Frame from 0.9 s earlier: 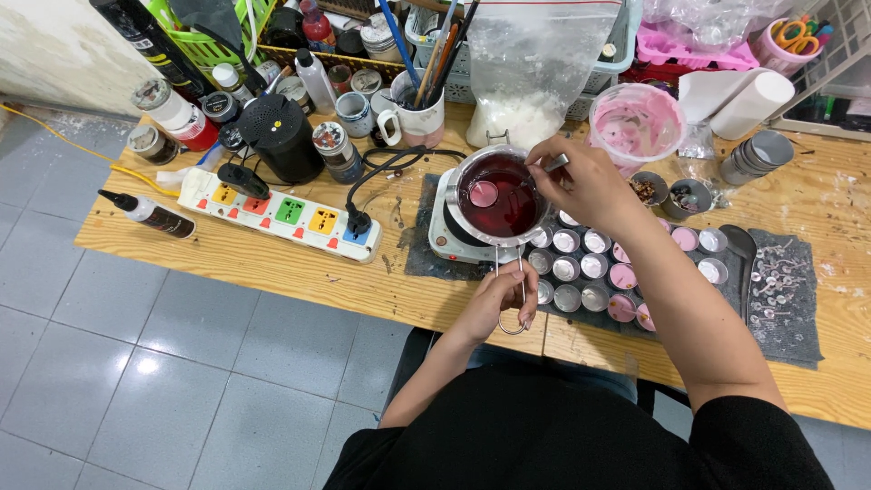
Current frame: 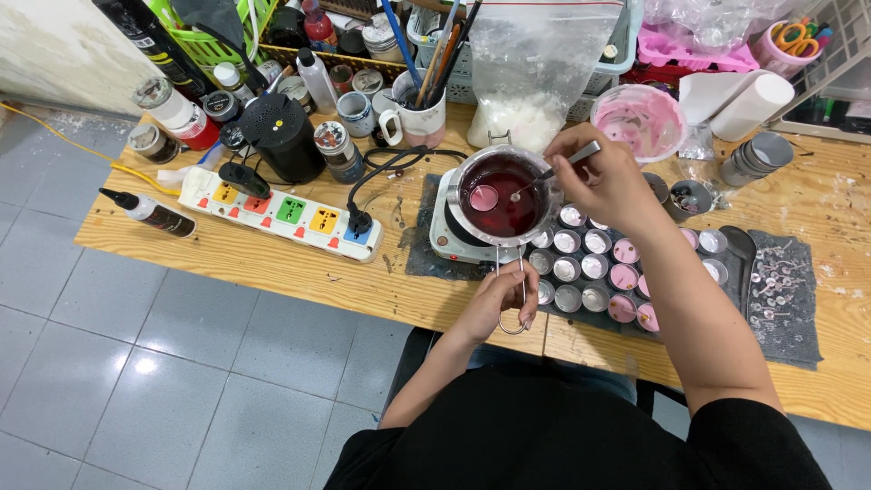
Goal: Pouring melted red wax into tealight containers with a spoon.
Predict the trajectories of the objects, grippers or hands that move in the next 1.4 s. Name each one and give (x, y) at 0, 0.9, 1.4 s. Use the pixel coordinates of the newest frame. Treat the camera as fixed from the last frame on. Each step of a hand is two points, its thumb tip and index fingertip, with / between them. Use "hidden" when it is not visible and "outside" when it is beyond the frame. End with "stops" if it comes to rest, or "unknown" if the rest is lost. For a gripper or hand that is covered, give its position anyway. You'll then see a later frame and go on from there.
small metal spoon: (554, 170) (765, 200) outside
right hand: (555, 162)/(555, 152) (734, 196)/(743, 185) outside

